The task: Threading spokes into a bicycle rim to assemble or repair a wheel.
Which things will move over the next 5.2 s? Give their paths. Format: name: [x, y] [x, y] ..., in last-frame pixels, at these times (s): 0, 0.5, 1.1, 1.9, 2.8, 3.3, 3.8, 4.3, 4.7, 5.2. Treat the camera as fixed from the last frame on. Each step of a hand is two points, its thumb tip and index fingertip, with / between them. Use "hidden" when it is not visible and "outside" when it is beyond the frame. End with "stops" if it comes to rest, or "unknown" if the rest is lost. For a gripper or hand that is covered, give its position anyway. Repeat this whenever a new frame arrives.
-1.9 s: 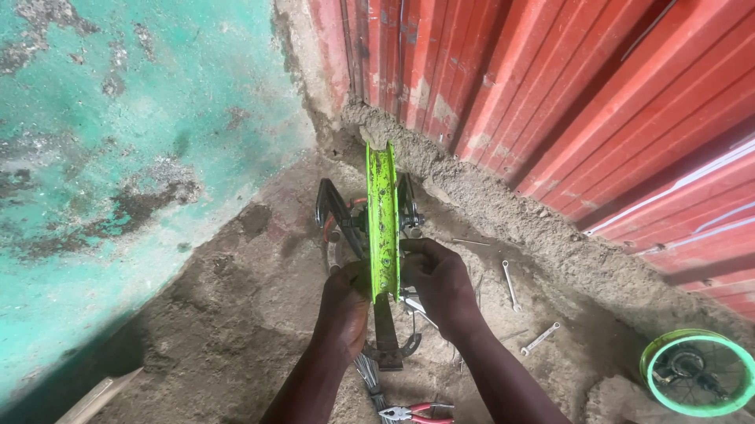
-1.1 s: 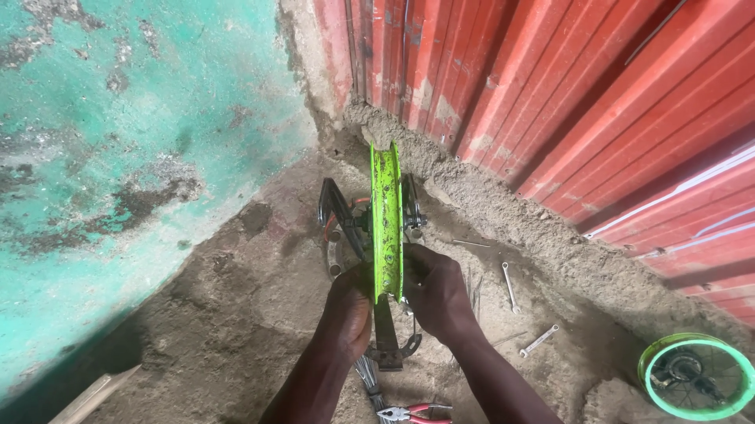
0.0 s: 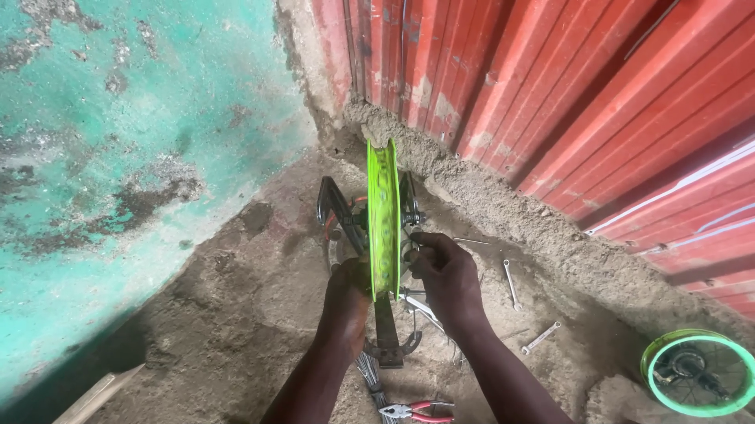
left hand: [378, 276]/[376, 287] [363, 265]/[352, 284] [334, 247]/[364, 252] [342, 250]/[369, 270] [373, 259]/[376, 267] [372, 273]/[387, 246] [357, 276]/[353, 280] [369, 270]/[376, 261] [348, 260]/[363, 287] [339, 246]/[358, 279]

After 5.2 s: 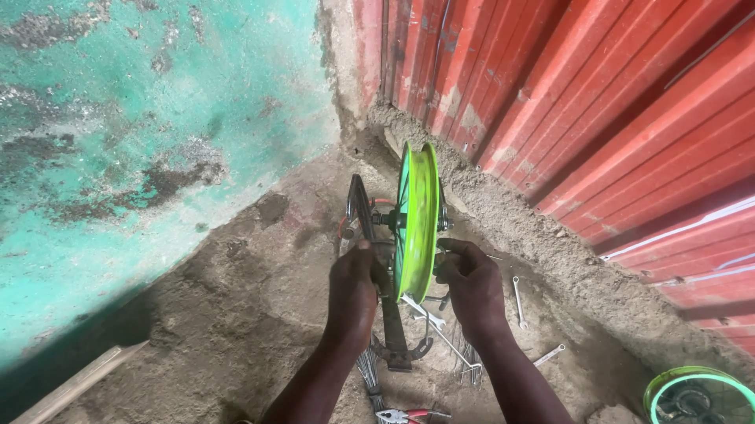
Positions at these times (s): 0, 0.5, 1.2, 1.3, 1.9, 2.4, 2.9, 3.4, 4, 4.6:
left hand: [367, 243]/[383, 278] [371, 242]/[396, 260] [357, 242]/[376, 248] [370, 247]/[390, 248] [369, 247]/[399, 246] [360, 244]/[395, 246] [360, 245]/[392, 247] [354, 236]/[382, 251] [358, 242]/[380, 248] [399, 272]/[397, 236]

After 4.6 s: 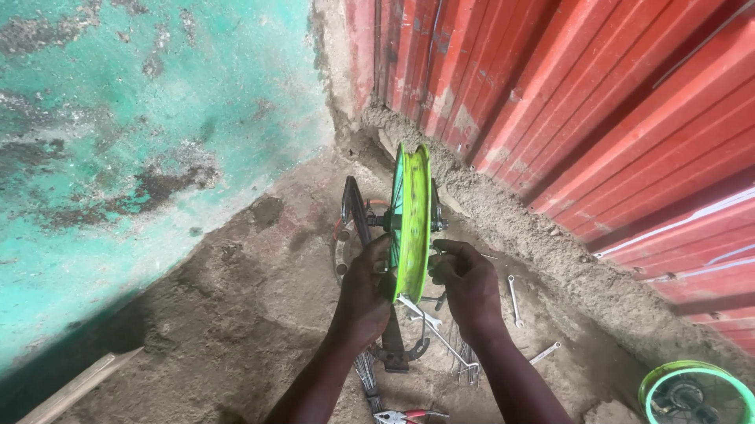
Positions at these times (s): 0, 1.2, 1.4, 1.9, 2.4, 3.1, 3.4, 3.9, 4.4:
left hand: [394, 272]/[391, 237] [383, 261]/[384, 243] [397, 261]/[394, 239] [396, 270]/[396, 244] [398, 268]/[396, 246] [401, 267]/[397, 246] [401, 266]/[397, 246] [398, 270]/[398, 268] [405, 285]/[406, 268]
right hand: [442, 271]/[438, 246] [440, 262]/[436, 243] [433, 263]/[433, 243] [408, 275]/[404, 255] [412, 271]/[404, 260] [409, 275]/[404, 258] [411, 277]/[405, 256] [423, 282]/[413, 271] [423, 269]/[415, 251]

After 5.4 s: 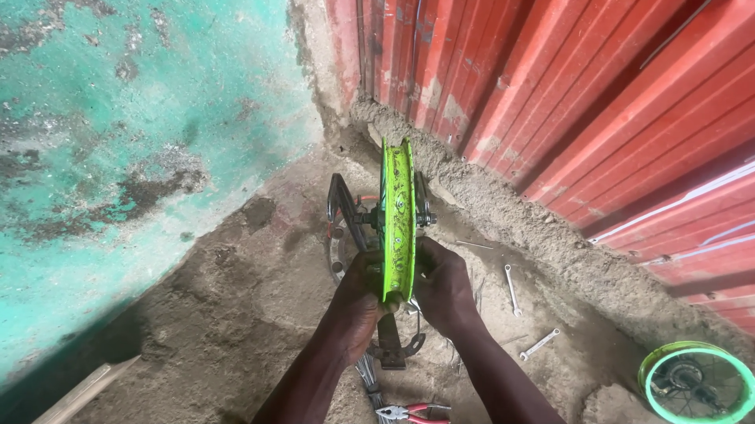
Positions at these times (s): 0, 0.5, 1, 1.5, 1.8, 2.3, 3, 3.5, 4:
small round metal spoke wrench: hidden [430, 245] [417, 259] stops
left hand: [391, 303]/[394, 259] [376, 267]/[395, 275] [389, 286]/[388, 258] [392, 279]/[392, 257] [402, 282]/[399, 266] [393, 277]/[394, 253] [388, 290]/[400, 276] [393, 272]/[401, 267] [394, 276]/[402, 262]
right hand: [404, 274]/[396, 256] [433, 259]/[438, 232] [413, 270]/[403, 249] [406, 272]/[400, 258] [400, 275]/[395, 257] [405, 273]/[401, 259] [415, 268]/[405, 254] [410, 265]/[400, 254] [409, 267]/[397, 254]

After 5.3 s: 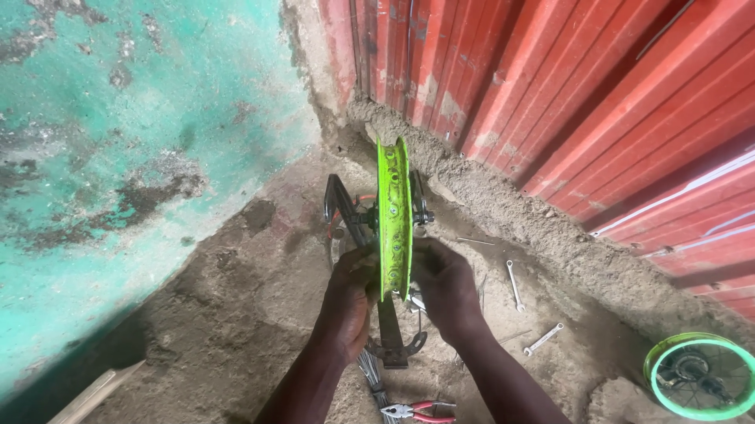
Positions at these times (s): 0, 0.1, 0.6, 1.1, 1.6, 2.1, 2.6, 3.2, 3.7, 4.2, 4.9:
left hand: [384, 267]/[389, 246] [384, 276]/[394, 249] [392, 273]/[403, 269] [385, 280]/[399, 278] [381, 289]/[367, 292] [394, 285]/[395, 260] [398, 278]/[395, 254] [391, 276]/[398, 265] [393, 281]/[398, 265] [382, 280]/[389, 260] [402, 300]/[390, 262]
right hand: [413, 267]/[400, 253] [423, 254]/[423, 236] [407, 266]/[401, 249] [402, 265]/[394, 260] [405, 268]/[391, 254] [417, 262]/[414, 241] [408, 264]/[400, 251] [414, 266]/[395, 256] [407, 273]/[401, 255] [424, 265]/[425, 244] [418, 267]/[404, 256]

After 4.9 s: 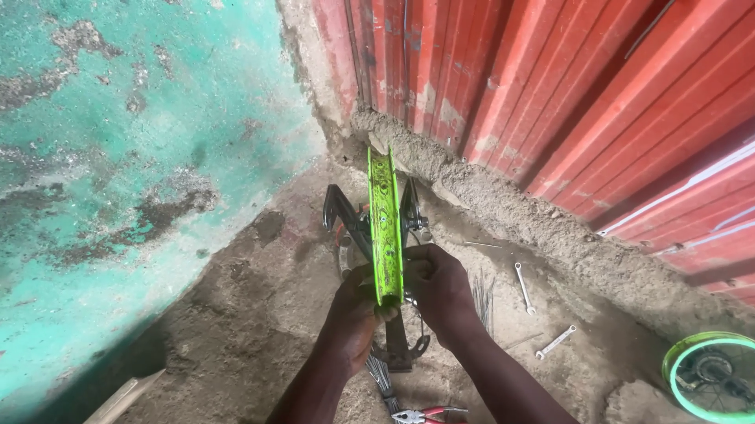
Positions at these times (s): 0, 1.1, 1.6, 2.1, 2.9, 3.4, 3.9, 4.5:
small round metal spoke wrench: hidden [420, 261] hidden hidden [419, 243] hidden hidden [417, 247]
left hand: [398, 304]/[388, 268] [384, 286]/[396, 273] [390, 277]/[394, 271] [385, 283]/[394, 270] [367, 271]/[391, 273] [388, 290]/[396, 274] [394, 286]/[395, 266] [393, 296]/[381, 247]
right hand: [413, 271]/[399, 262] [412, 281]/[421, 250] [411, 271]/[393, 263] [411, 269]/[408, 286] [427, 248]/[425, 230] [415, 263]/[400, 261] [406, 269]/[394, 278] [422, 263]/[416, 237]

